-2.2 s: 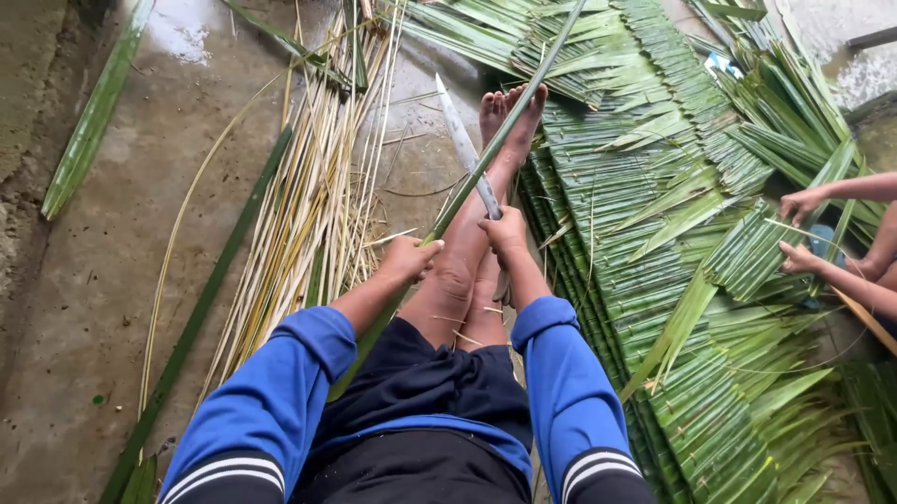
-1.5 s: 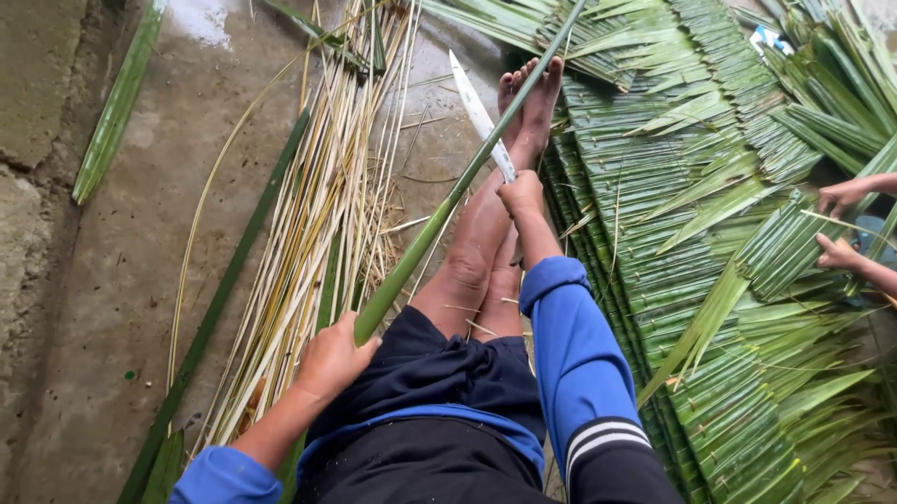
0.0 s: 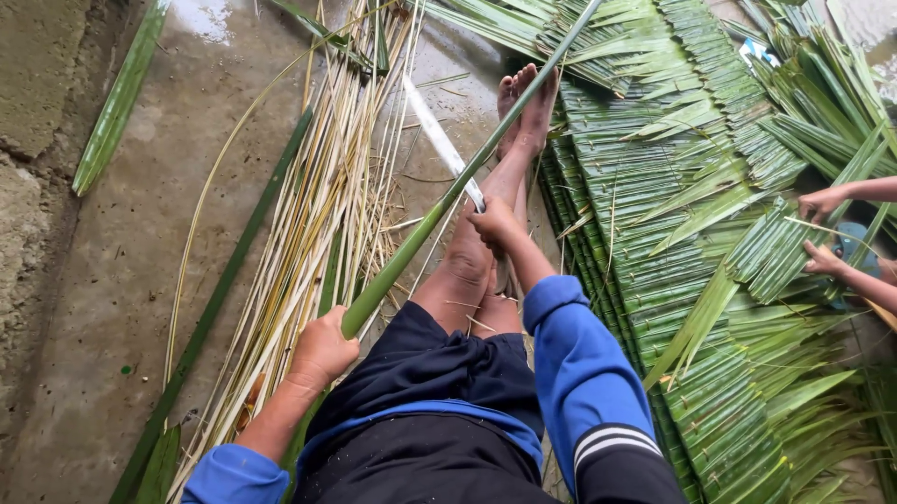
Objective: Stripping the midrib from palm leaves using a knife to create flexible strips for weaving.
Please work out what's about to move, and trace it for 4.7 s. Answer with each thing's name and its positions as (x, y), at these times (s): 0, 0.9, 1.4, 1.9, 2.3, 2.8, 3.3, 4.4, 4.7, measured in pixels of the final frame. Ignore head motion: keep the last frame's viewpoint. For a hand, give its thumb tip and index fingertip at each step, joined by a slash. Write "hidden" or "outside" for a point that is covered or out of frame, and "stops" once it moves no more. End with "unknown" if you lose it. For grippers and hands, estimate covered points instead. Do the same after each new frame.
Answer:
long knife with wooden handle: (458, 168) (442, 197) (448, 210) (421, 214) (442, 221) (430, 201) (404, 195) (437, 201) (464, 184)
long green palm stalk: (467, 178) (469, 186) (476, 176) (475, 167) (521, 129) (547, 83) (520, 111) (548, 161) (548, 161)
pale split palm strip: hidden hidden hidden hidden hidden hidden (523, 73) (450, 46) (455, 45)
left hand: (352, 343)/(351, 318) (385, 330)/(378, 318) (379, 325)/(374, 301) (394, 300)/(372, 275) (477, 174)/(463, 147) (477, 159)/(465, 144) (467, 147)/(450, 144) (460, 60)/(447, 56) (464, 59)/(459, 51)
right hand: (467, 219)/(474, 217) (456, 260)/(463, 254) (439, 261)/(456, 266) (434, 267)/(442, 266) (440, 258)/(447, 259) (434, 246)/(440, 248) (417, 245)/(420, 246) (431, 242)/(434, 241) (457, 237)/(456, 237)

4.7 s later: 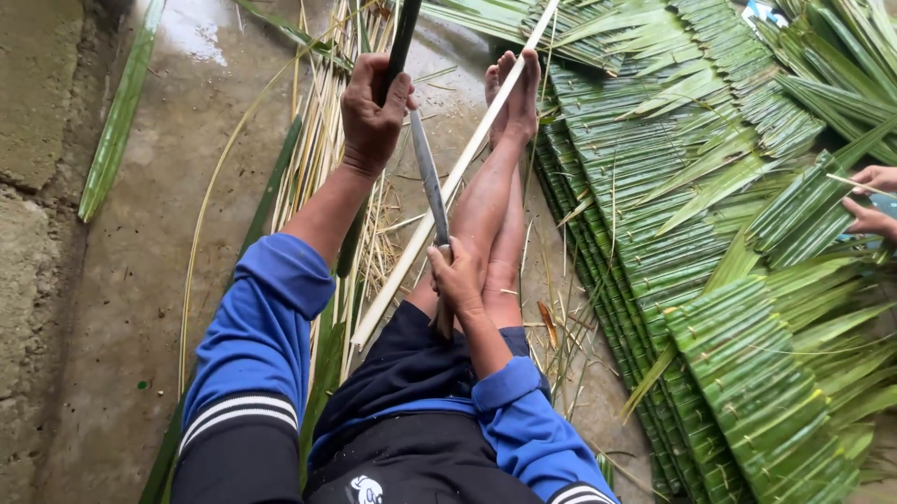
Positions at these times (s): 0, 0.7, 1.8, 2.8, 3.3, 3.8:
long knife with wooden handle: (435, 196) (426, 204) (436, 215) (434, 206) (426, 204) (433, 182)
pale split palm strip: (397, 63) (375, 63) hidden hidden hidden hidden
left hand: (408, 76)/(401, 69) (391, 10)/(394, 1) (397, 23)/(408, 35) (409, 16)/(408, 62) (413, 14)/(417, 49) unknown
right hand: (432, 250)/(432, 250) (433, 268)/(441, 242) (437, 262)/(446, 231) (434, 254)/(441, 220) (425, 244)/(435, 214) (434, 216)/(433, 191)

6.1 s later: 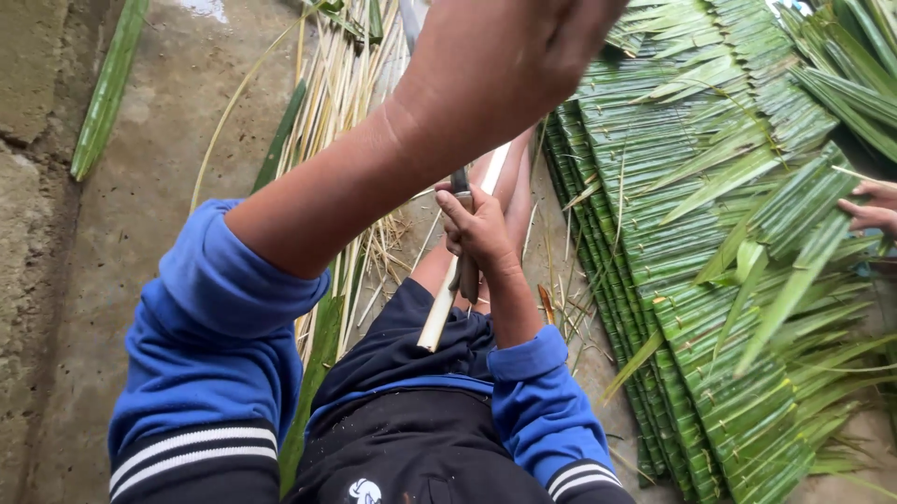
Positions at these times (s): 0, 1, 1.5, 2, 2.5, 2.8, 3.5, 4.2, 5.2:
long knife with wooden handle: (460, 182) (566, 200) (572, 202) (567, 203) (590, 211) (596, 207) (547, 181) (555, 192) (594, 190)
long green palm stalk: (492, 171) (492, 171) (492, 171) (501, 167) (476, 157) (411, 168) hidden hidden (427, 187)
short pointed green stalk piece: hidden (350, 217) (348, 243) stops
left hand: outside (362, 200)/(352, 205) (346, 242)/(326, 237) (485, 208)/(479, 217) (450, 196)/(449, 206) (382, 233)/(374, 233) unknown
right hand: (442, 193)/(441, 188) (546, 238)/(543, 234) (550, 242)/(547, 237) (548, 245)/(544, 241) (563, 248)/(561, 244) (566, 249)/(564, 243) (536, 227)/(526, 220) (556, 248)/(548, 242) (580, 241)/(555, 256)

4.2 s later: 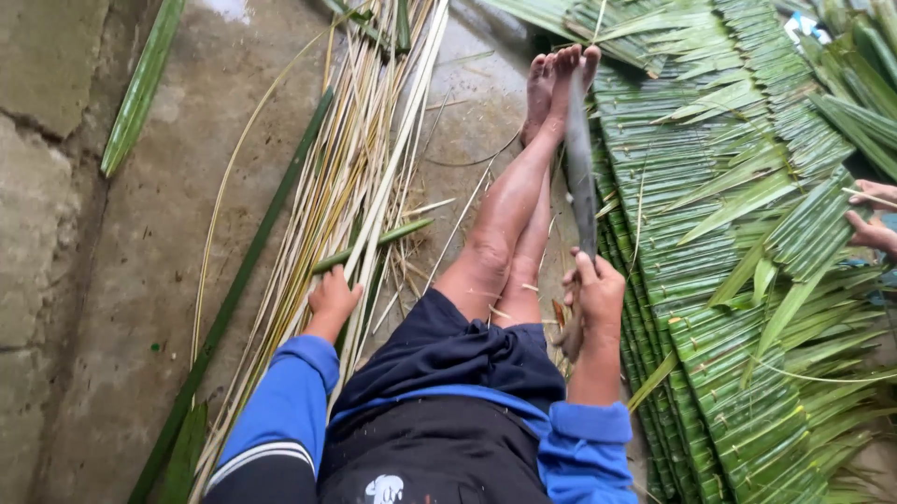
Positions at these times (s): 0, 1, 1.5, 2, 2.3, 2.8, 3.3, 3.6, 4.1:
long knife with wooden handle: (583, 203) (624, 202) (600, 164) (550, 128) (543, 122) (625, 143) (624, 112) (645, 95) (647, 84)
long green palm stalk: hidden (460, 192) (458, 220) (430, 301) (436, 296) (456, 269) (459, 266) (472, 269) (484, 272)
left hand: (360, 285)/(338, 273) (370, 314)/(372, 343) (310, 418)/(301, 424) (288, 495)/(284, 470) (417, 316)/(414, 285) (447, 264)/(453, 284) (447, 271)/(453, 287) (455, 276)/(459, 296) (460, 285)/(467, 301)
right hand: (582, 258)/(574, 252) (608, 252)/(582, 266) (577, 215)/(558, 222) (534, 169)/(538, 156) (533, 170)/(510, 181) (594, 195)/(576, 198) (604, 164)/(591, 173) (617, 134)/(593, 165) (613, 104)/(602, 138)

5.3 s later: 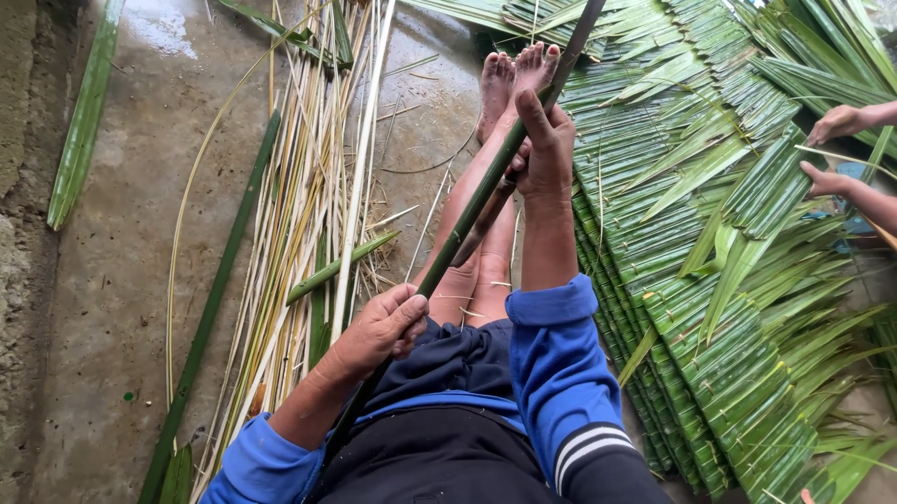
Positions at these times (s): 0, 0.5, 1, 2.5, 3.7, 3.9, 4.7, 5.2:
long knife with wooden handle: (558, 81) (565, 84) (565, 85) (549, 84) (453, 150) (452, 150) (519, 112) (453, 141)
long green palm stalk: (430, 283) (438, 285) (439, 284) (440, 287) (423, 271) (427, 264) (445, 240) (448, 214)
left hand: (421, 302)/(422, 313) (425, 306)/(425, 318) (427, 301)/(432, 315) (428, 302)/(435, 318) (410, 290)/(418, 305) (416, 281)/(425, 295) (399, 302)/(406, 324) (404, 281)/(422, 298)
right hand: (531, 98)/(525, 113) (532, 108)/(528, 116) (523, 111)/(538, 132) (554, 105)/(534, 155) (480, 183)/(466, 226) (456, 214)/(451, 202) (537, 134)/(502, 179) (494, 176)/(479, 187)

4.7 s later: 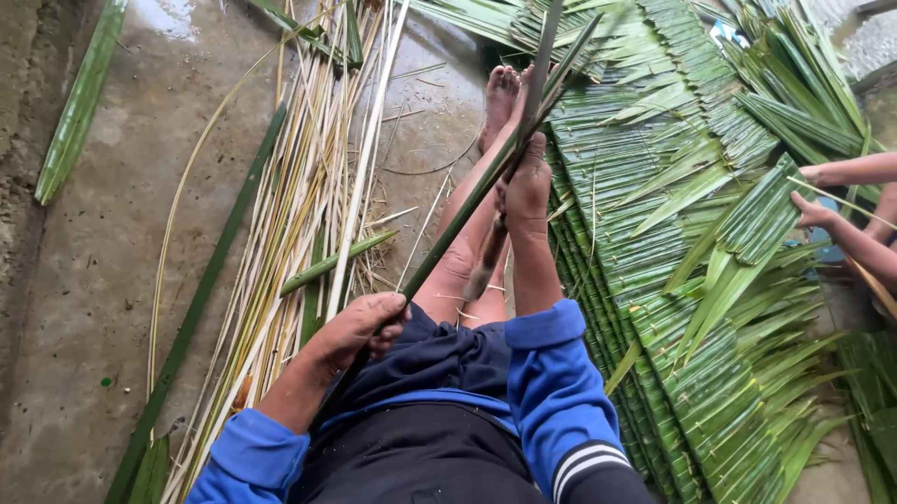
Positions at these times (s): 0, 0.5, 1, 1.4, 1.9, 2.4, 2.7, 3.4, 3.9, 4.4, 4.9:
long knife with wooden handle: (530, 112) (461, 137) (430, 166) (429, 163) (449, 154) (483, 159) (482, 153) (449, 182) (451, 155) (475, 142) (494, 135)
long green palm stalk: (448, 235) (452, 210) (451, 199) (423, 224) (436, 214) (456, 205) (458, 204) (447, 199) (436, 195) (435, 210) (447, 207)
left hand: (399, 295)/(405, 318) (406, 274)/(422, 292) (405, 254)/(424, 270) (351, 320)/(373, 328) (358, 316)/(376, 328) (395, 273)/(410, 288) (403, 262)/(418, 275) (407, 245)/(420, 255) (410, 228)/(418, 234) (354, 318)/(371, 330) (379, 304)/(384, 319)
right hand: (546, 135)/(509, 178) (501, 174)/(483, 185) (466, 206)/(448, 235) (464, 191)/(441, 235) (471, 180)/(455, 224) (504, 195)/(480, 233) (498, 192)/(481, 212) (470, 209)/(464, 224) (447, 202)/(454, 232) (476, 172)/(479, 209) (502, 168)/(483, 213)

